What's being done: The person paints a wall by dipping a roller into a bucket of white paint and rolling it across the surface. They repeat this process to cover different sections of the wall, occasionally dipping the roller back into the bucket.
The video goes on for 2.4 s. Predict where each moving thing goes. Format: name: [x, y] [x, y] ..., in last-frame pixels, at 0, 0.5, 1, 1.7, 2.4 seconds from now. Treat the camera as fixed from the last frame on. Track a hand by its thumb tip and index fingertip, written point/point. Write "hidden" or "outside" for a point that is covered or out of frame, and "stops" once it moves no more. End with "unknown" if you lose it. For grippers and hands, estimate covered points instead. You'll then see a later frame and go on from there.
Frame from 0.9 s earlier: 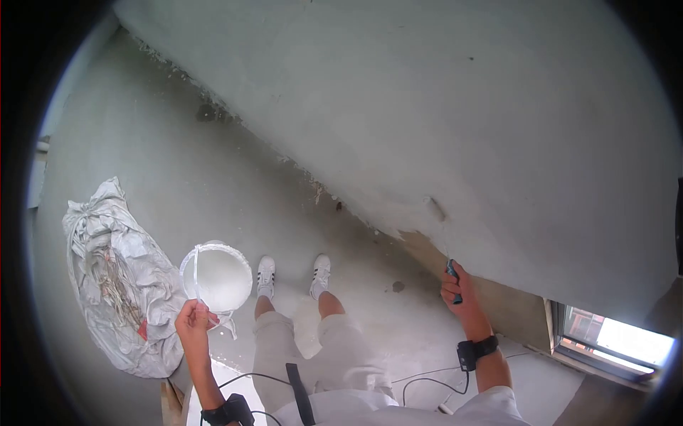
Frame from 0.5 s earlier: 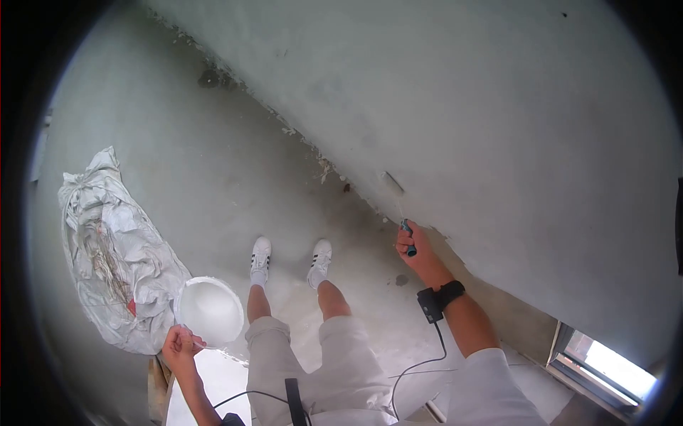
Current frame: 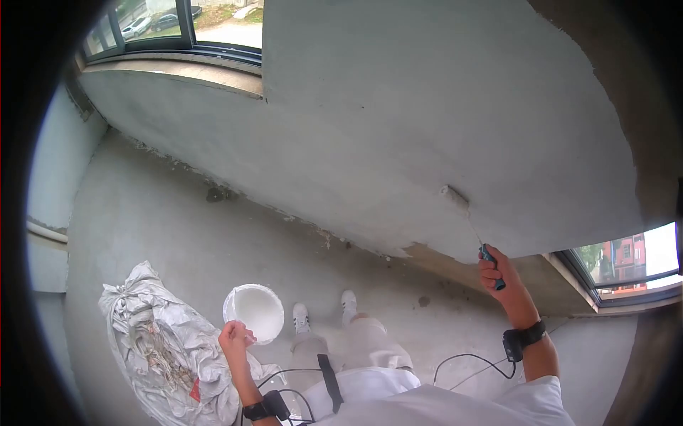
small paint roller with teal and black handle: [476, 234] [372, 222] [376, 226] [466, 263] [415, 257]
white paint bucket: [254, 314] [259, 299] [278, 297] [345, 311] [374, 286]
left hand: [240, 323]/[243, 325] [241, 310]/[245, 314] [268, 308]/[271, 311] [337, 307]/[339, 310] [359, 288]/[362, 292]
right hand: [486, 245]/[482, 256] [377, 228]/[378, 234] [382, 232]/[381, 237] [471, 271]/[464, 278] [414, 261]/[411, 266]

